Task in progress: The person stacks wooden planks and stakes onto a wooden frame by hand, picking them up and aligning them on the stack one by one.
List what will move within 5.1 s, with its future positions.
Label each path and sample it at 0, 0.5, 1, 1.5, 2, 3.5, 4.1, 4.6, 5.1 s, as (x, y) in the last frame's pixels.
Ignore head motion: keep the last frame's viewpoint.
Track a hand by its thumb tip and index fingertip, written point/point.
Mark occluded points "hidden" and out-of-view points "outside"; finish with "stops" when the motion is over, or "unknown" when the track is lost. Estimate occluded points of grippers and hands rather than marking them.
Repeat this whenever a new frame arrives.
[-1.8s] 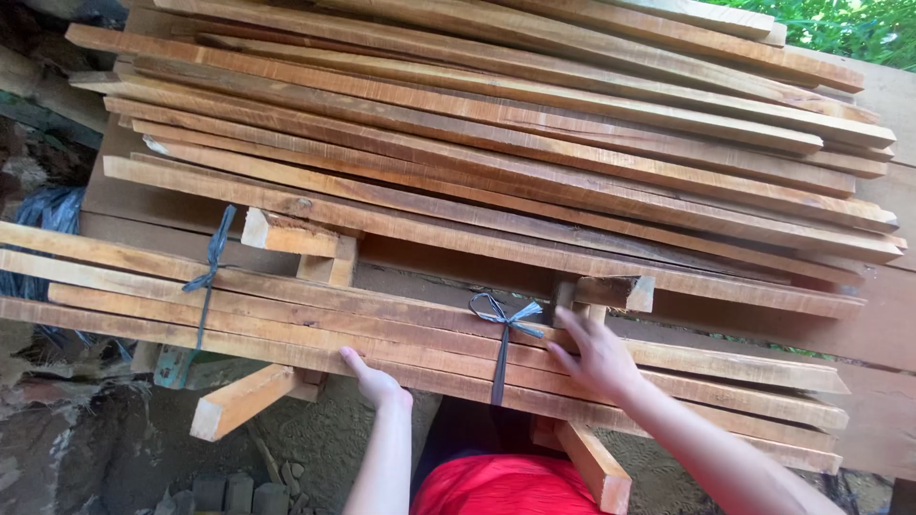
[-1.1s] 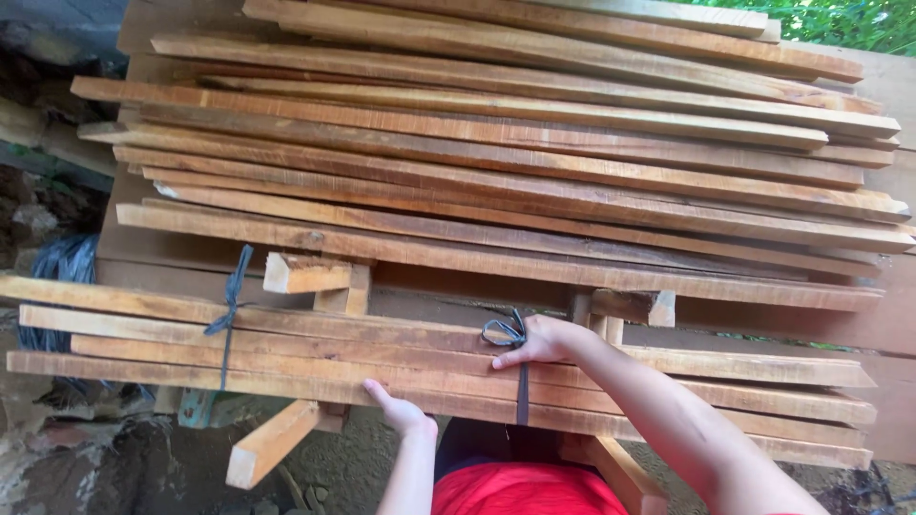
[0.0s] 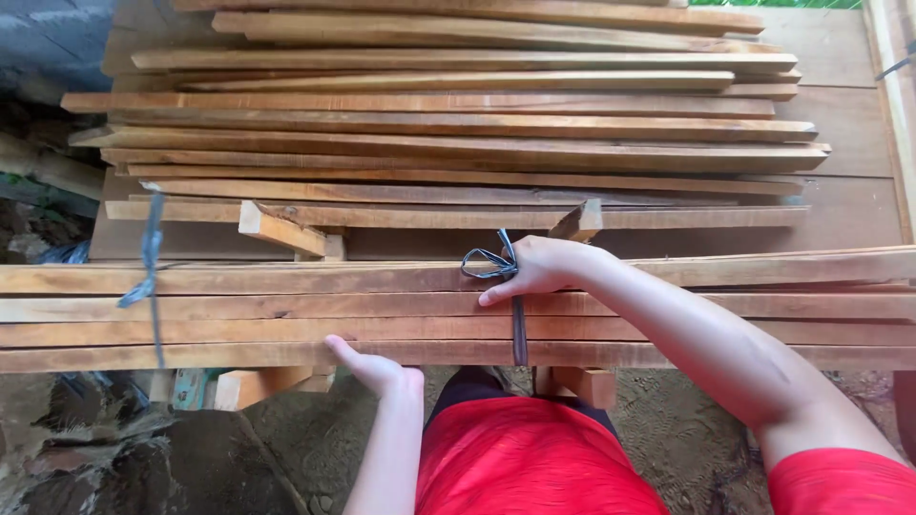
tied bundle of wooden stakes: (437, 315) (612, 358) (896, 411) outside outside outside outside outside outside
left hand: (326, 345)/(346, 334) (467, 391)/(473, 337) (801, 399)/(758, 347) outside outside outside outside outside outside
right hand: (484, 306)/(479, 281) (722, 385)/(733, 318) outside outside outside outside outside outside outside

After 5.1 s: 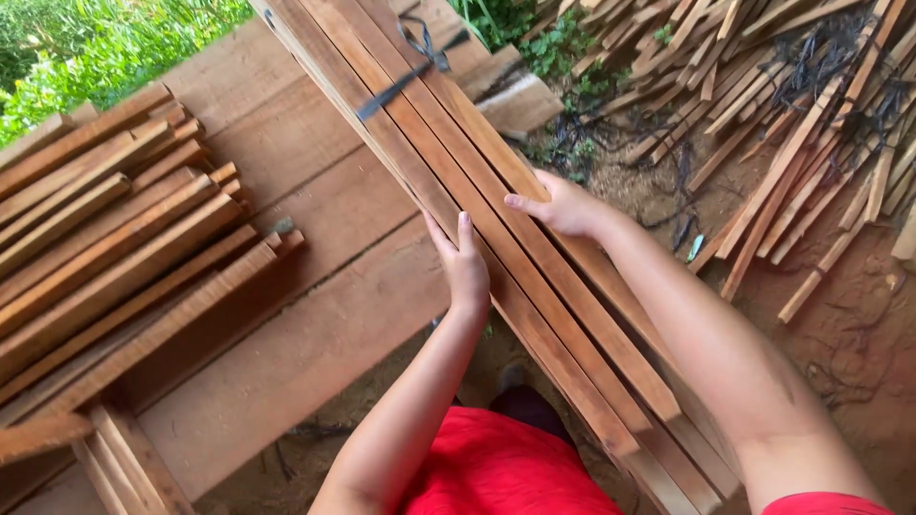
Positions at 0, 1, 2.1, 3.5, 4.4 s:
tied bundle of wooden stakes: (375, 60) (393, 64) (418, 105) (422, 114) (421, 129)
left hand: (461, 217)/(428, 208) (510, 283)/(486, 265) (517, 275)/(507, 262) (526, 282)/(522, 270) (535, 305)/(531, 291)
right hand: (506, 200)/(513, 175) (581, 263)/(594, 230) (594, 255)/(607, 224) (602, 257)/(618, 227) (610, 278)/(623, 246)

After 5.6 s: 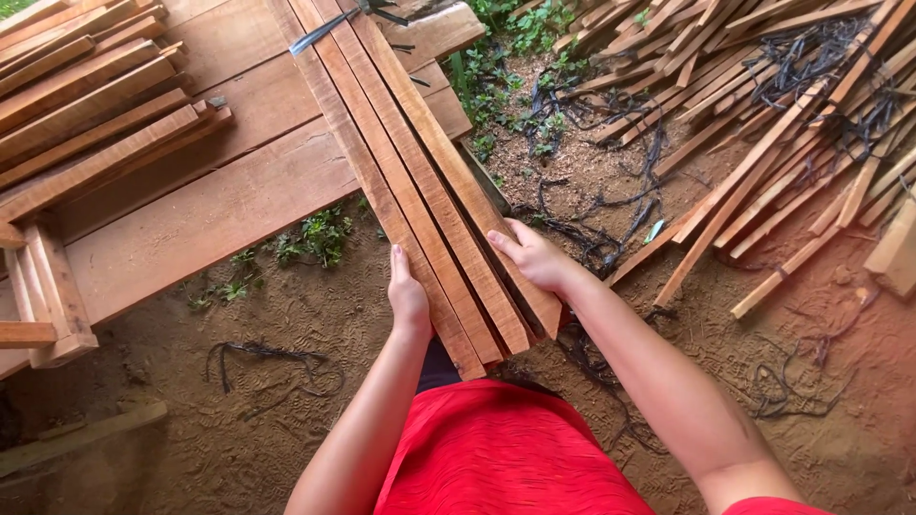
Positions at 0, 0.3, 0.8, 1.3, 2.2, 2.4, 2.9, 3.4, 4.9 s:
tied bundle of wooden stakes: (341, 50) (357, 46) (343, 19) (355, 25) (375, 0) stops
left hand: (395, 249)/(404, 237) (385, 258)/(416, 235) (396, 266)/(443, 253) (401, 247)/(403, 233) (195, 197)/(171, 166) (177, 186)/(153, 158) (127, 136)/(106, 114) outside outside
right hand: (489, 233)/(501, 220) (513, 233)/(486, 259) (518, 241)/(484, 272) (512, 224)/(522, 202) (275, 150)/(300, 116) (249, 138)/(271, 107) (192, 94)/(213, 71) (90, 138)/(109, 112) outside

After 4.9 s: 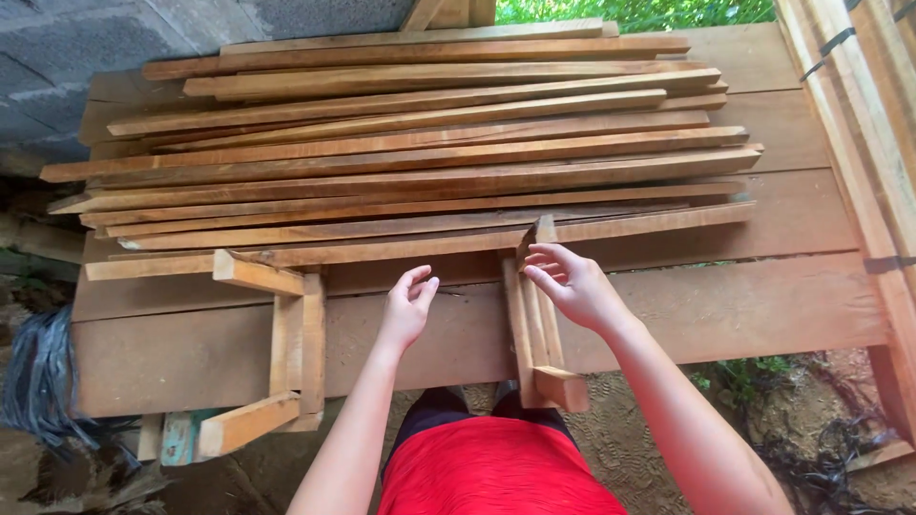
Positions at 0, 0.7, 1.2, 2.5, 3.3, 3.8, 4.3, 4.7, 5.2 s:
pale pointed wooden stake: (444, 79) (444, 79) (444, 79) (444, 79) (454, 95) (422, 80) (401, 134) (412, 163) (371, 248)
pale pointed wooden stake: (458, 67) (458, 67) (458, 67) (458, 67) (454, 80) (427, 65) (408, 119) (397, 152) (397, 152)
left hand: (433, 284)/(427, 270) (371, 233)/(365, 221) (368, 147)/(355, 130) (330, 129)/(322, 123) (346, 119)/(340, 83) (325, 103)/(320, 58) (268, 168)/(261, 113) (288, 186)/(264, 149) (341, 268)/(334, 225)
right hand: (529, 272)/(529, 248) (421, 237)/(435, 215) (436, 136)/(449, 117) (448, 123)/(460, 115) (462, 101)/(473, 67) (460, 86)/(468, 50) (420, 141)/(433, 91) (430, 176)/(438, 150) (421, 260)/(427, 228)

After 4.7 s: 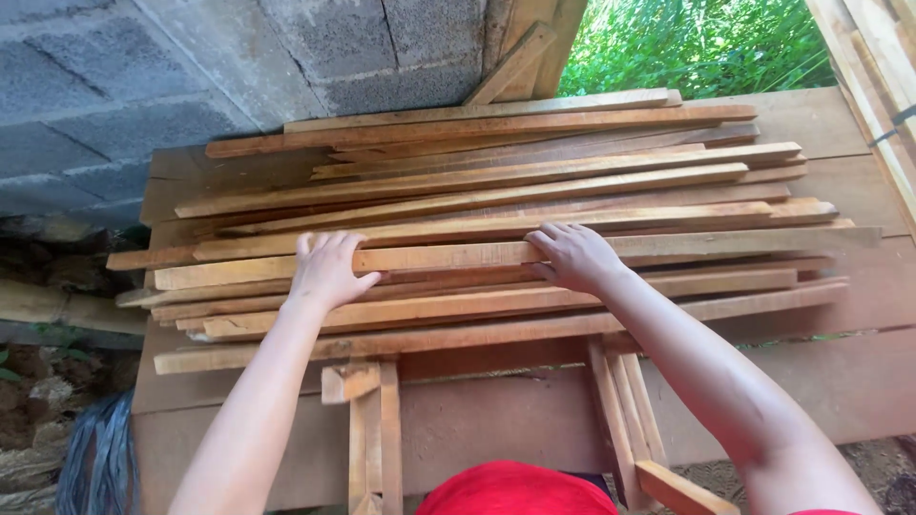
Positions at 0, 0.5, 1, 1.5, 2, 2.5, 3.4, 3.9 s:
pale pointed wooden stake: (508, 255) (488, 362) (455, 422) (499, 396) (505, 392) (498, 390) (494, 446) (502, 481)
left hand: (378, 276)/(353, 238) (459, 377)/(448, 332) (466, 432)/(459, 400) (462, 413)/(445, 389) (463, 412)/(444, 386) (465, 399)/(445, 374) (455, 455)/(450, 429) (463, 488)/(454, 465)
right hand: (527, 268)/(533, 241) (542, 369)/(543, 333) (527, 429)/(526, 397) (501, 410)/(504, 383) (495, 410)/(521, 389) (511, 393)/(530, 372) (515, 456)/(532, 427) (523, 487)/(540, 458)

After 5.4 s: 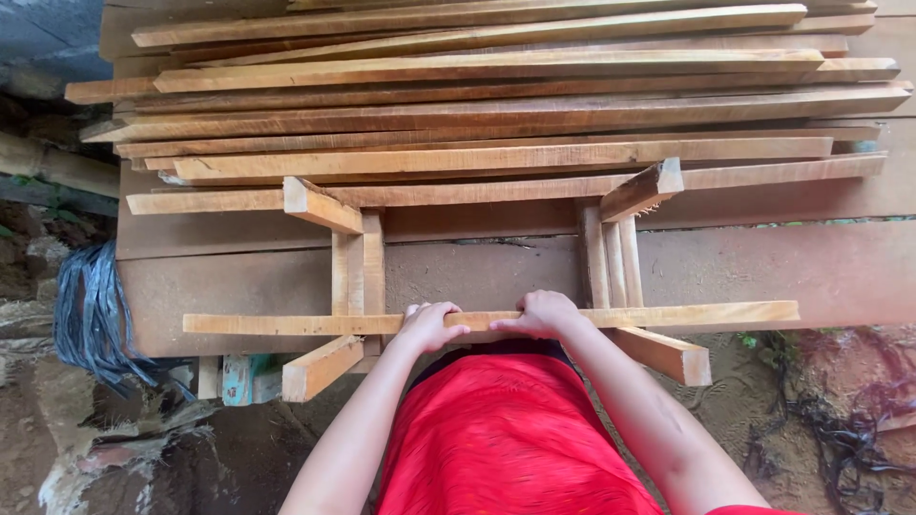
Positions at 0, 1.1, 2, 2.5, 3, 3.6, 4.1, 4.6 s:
long reddish-brown wooden stake: (501, 190) (501, 190) (489, 176) (483, 189) (502, 279) (495, 242) (489, 267) (496, 306)
left hand: (470, 333)/(458, 315) (473, 324)/(455, 315) (427, 195)/(420, 169) (391, 210)/(381, 176) (428, 294)/(422, 271) (467, 299)/(465, 285) (469, 338)/(472, 325) (472, 340)/(475, 325)
right hand: (493, 331)/(528, 324) (500, 295)/(516, 293) (530, 192)/(539, 168) (561, 207)/(583, 174) (530, 291)/(538, 267) (489, 241)/(496, 224) (480, 272)/(496, 256) (484, 312)/(499, 294)

